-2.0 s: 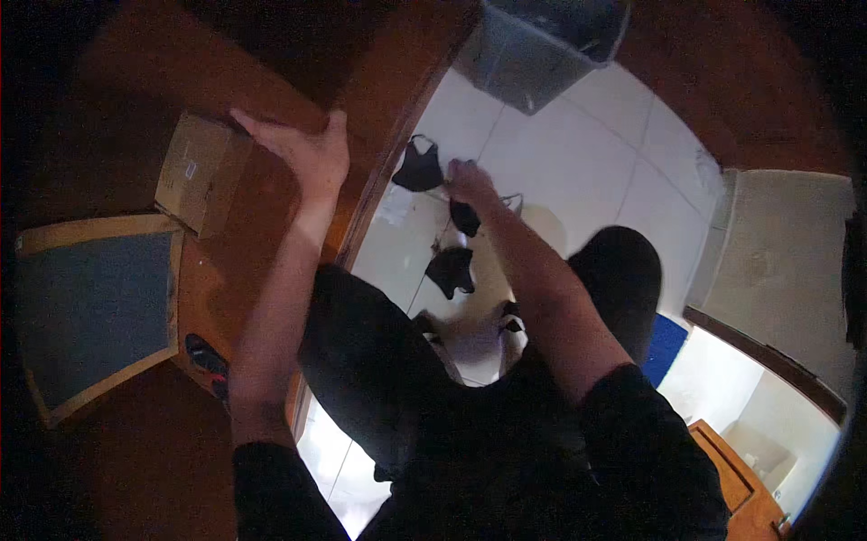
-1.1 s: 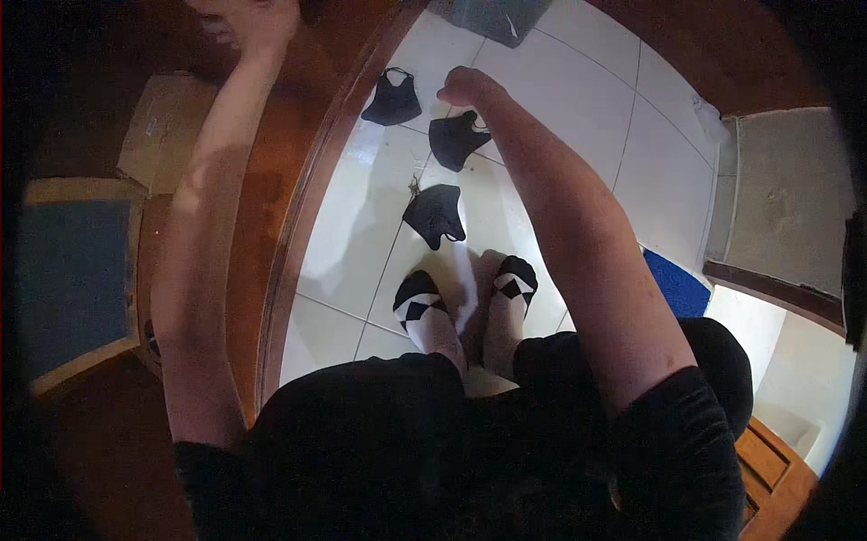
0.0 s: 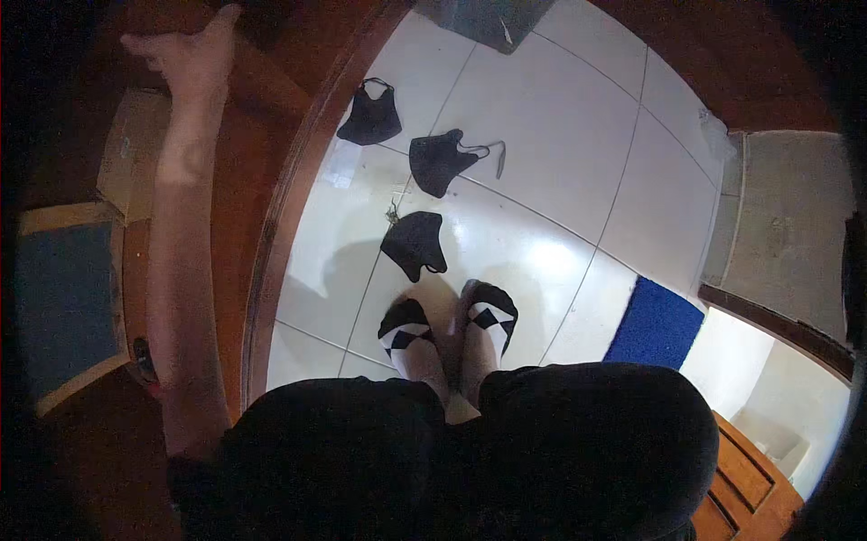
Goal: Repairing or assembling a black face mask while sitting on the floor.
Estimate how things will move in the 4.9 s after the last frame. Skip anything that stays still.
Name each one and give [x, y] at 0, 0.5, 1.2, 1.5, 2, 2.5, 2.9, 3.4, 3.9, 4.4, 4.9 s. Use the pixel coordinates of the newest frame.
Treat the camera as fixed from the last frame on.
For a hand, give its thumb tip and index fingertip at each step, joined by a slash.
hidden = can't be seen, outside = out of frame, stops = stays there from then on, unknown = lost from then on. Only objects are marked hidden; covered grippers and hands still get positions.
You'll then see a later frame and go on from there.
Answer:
black face mask: [438, 161] [438, 161] [438, 161] [438, 161] [438, 161] [438, 161] [432, 155] [418, 163] [407, 173] [448, 181] [450, 180]
left hand: [218, 0]/[121, 27] outside/[132, 36] [144, 158]/[80, 138] [272, 237]/[265, 164] [415, 226]/[413, 183] [414, 225]/[409, 185] [433, 222]/[426, 184] [420, 184]/[405, 165] [413, 181]/[416, 173] [442, 199]/[442, 178] [441, 182]/[438, 170]
right hand: [414, 342]/[421, 333] [436, 249]/[431, 254] [339, 336]/[332, 330] [361, 339]/[355, 334] [464, 362]/[458, 360] [622, 282]/[634, 271] [445, 178]/[447, 151] [433, 176]/[434, 168] [434, 193]/[435, 175] [461, 212]/[464, 191] [482, 194]/[483, 169]

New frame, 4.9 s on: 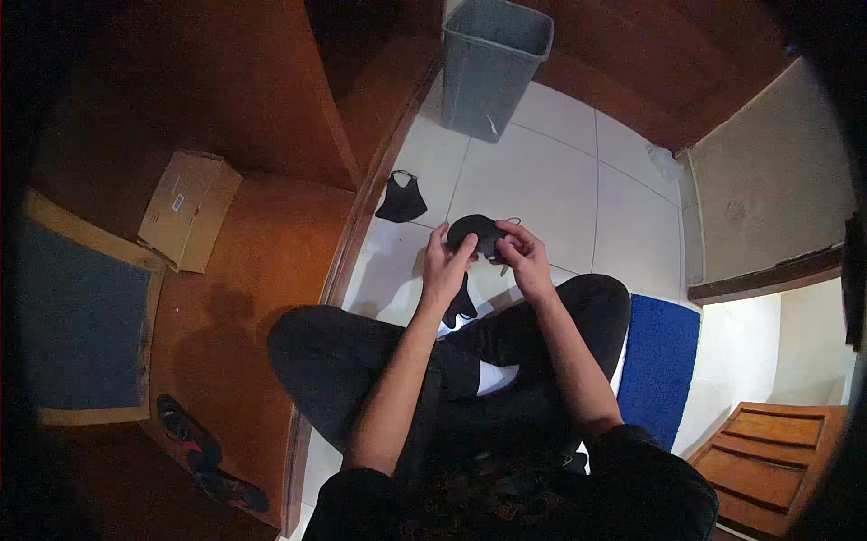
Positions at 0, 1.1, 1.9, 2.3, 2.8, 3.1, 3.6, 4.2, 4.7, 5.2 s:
black face mask: [475, 234] [474, 238] [476, 249] [482, 243] [521, 148] [525, 74] [530, 34] [522, 46] hidden hidden
left hand: [469, 237]/[464, 231] [461, 252]/[460, 235] [460, 252]/[459, 238] [459, 244]/[460, 230] [469, 234]/[464, 221] [471, 233]/[464, 219] [471, 235]/[453, 216] [473, 235]/[447, 214] [494, 267]/[484, 245] [509, 295]/[501, 270]
right hand: [498, 242]/[495, 226] [486, 275]/[482, 259] [494, 267]/[488, 260] [514, 252]/[511, 241] [544, 162]/[537, 145] [536, 106]/[538, 71] [542, 76]/[552, 41] [535, 87]/[543, 49] [534, 98]/[537, 62] [543, 237]/[548, 221]

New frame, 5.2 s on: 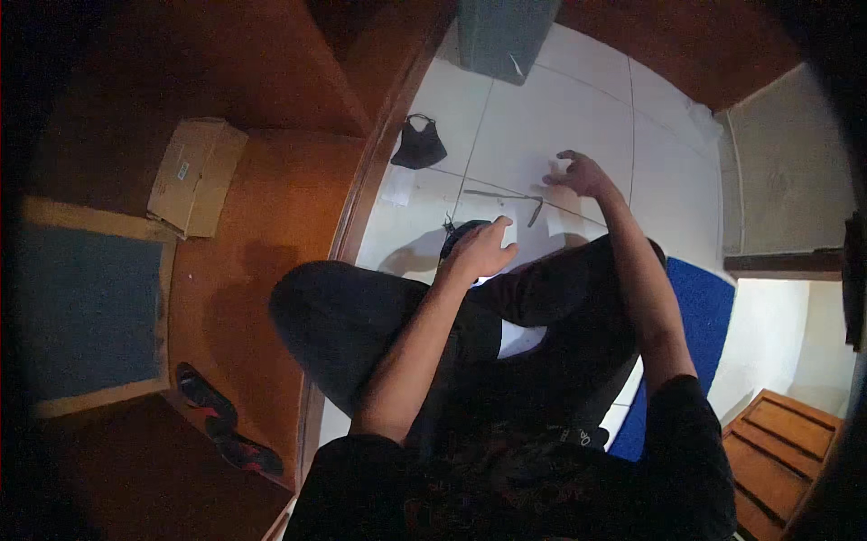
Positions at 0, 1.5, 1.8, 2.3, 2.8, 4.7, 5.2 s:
thin gray-green strip: [531, 203] [517, 194] [514, 194] [509, 203] hidden hidden hidden
left hand: [543, 246]/[535, 218] [497, 211]/[491, 213] [505, 218]/[489, 203] [508, 202]/[503, 202] [512, 196]/[512, 201] [524, 222]/[508, 210] [506, 229]/[492, 223]
right hand: [582, 186]/[587, 169] [521, 175]/[515, 172] [523, 174]/[517, 172] [531, 182]/[523, 180] [515, 185]/[511, 184] [507, 223]/[492, 203] [496, 234]/[488, 222]

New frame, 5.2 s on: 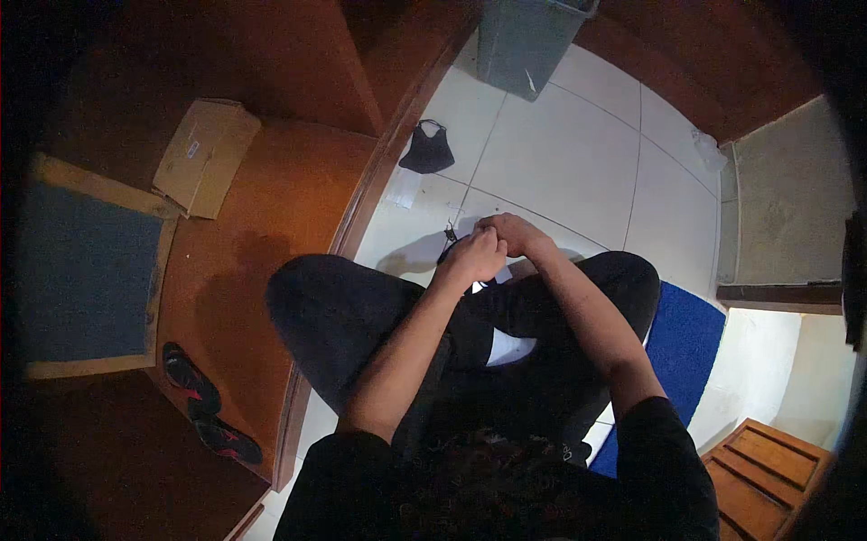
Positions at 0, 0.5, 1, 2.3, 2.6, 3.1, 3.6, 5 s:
black face mask: [450, 252] [452, 247] [491, 211] [500, 190] [502, 190] [514, 179] [511, 180] [504, 175]
left hand: [501, 242]/[488, 235] [492, 248]/[479, 241] [501, 207]/[472, 190] [489, 197]/[487, 198] [491, 196]/[489, 201] [502, 201]/[496, 215] [510, 206]/[504, 216] [499, 204]/[492, 220]
right hand: [490, 246]/[483, 234] [484, 247]/[480, 236] [485, 205]/[486, 198] [507, 185]/[507, 189] [502, 184]/[499, 192] [510, 178]/[509, 185] [507, 185]/[510, 208] [502, 179]/[501, 191]

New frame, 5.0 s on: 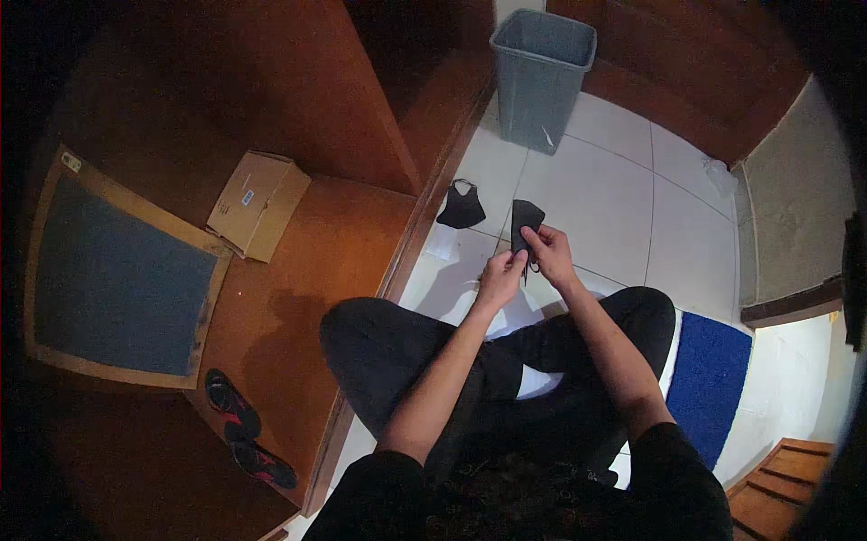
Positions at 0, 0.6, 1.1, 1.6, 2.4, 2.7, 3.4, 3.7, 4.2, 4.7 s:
black face mask: [526, 226] [529, 229] [521, 229] [509, 243] [504, 247] [499, 245] [505, 243] [498, 240] [507, 224] [524, 201]
left hand: [523, 252]/[518, 268] [524, 260]/[527, 269] [503, 244]/[505, 255] [514, 254]/[512, 262] [509, 250]/[507, 261] [506, 247]/[504, 255] [497, 251]/[490, 248] [492, 249]/[481, 243] [498, 242]/[494, 239] [510, 237]/[521, 237]
right hand: [524, 229]/[524, 241] [534, 222]/[533, 230] [535, 230]/[534, 225] [519, 246]/[517, 239] [519, 253]/[507, 243] [513, 259]/[503, 244] [517, 249]/[512, 237] [509, 250]/[509, 223] [514, 235]/[510, 222] [532, 224]/[527, 202]

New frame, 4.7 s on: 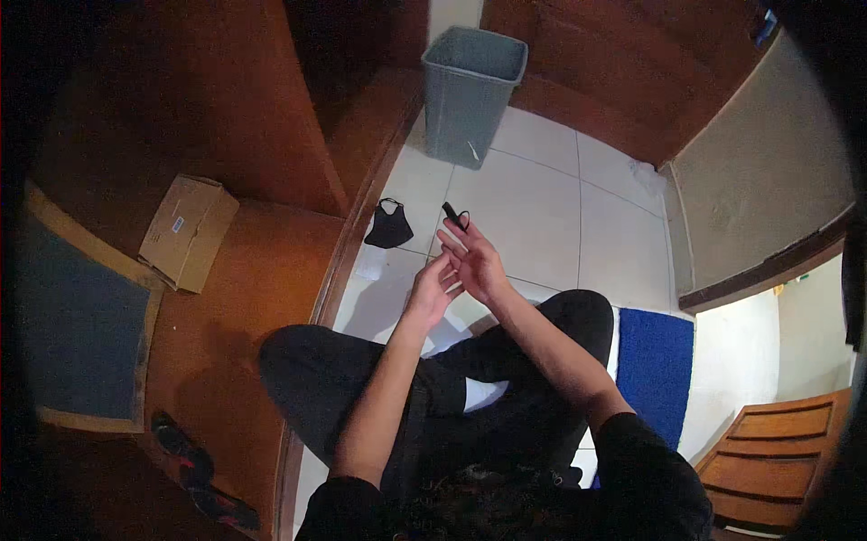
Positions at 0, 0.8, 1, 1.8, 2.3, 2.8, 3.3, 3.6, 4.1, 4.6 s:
black face mask: [454, 216] [480, 42] hidden hidden hidden hidden hidden hidden hidden hidden
black face mask: [389, 227] [389, 227] [389, 227] [398, 218] [467, 258] [451, 259] [431, 265] [423, 261] [433, 259] [434, 256]
left hand: [441, 254]/[453, 252] [442, 253]/[455, 259] [460, 250]/[465, 250] [431, 251]/[423, 246] [446, 252]/[440, 255] [443, 255]/[443, 259] [416, 250]/[433, 259] [421, 251]/[425, 250] [436, 258]/[435, 260] [427, 251]/[435, 255]
right hand: [463, 239]/[457, 217] [471, 60]/[487, 50] [451, 182]/[454, 152] [408, 258]/[406, 238] [472, 255]/[470, 238] [468, 258]/[467, 254] [451, 278]/[439, 261] [442, 269]/[443, 252] [453, 264]/[454, 257] [458, 272]/[449, 259]

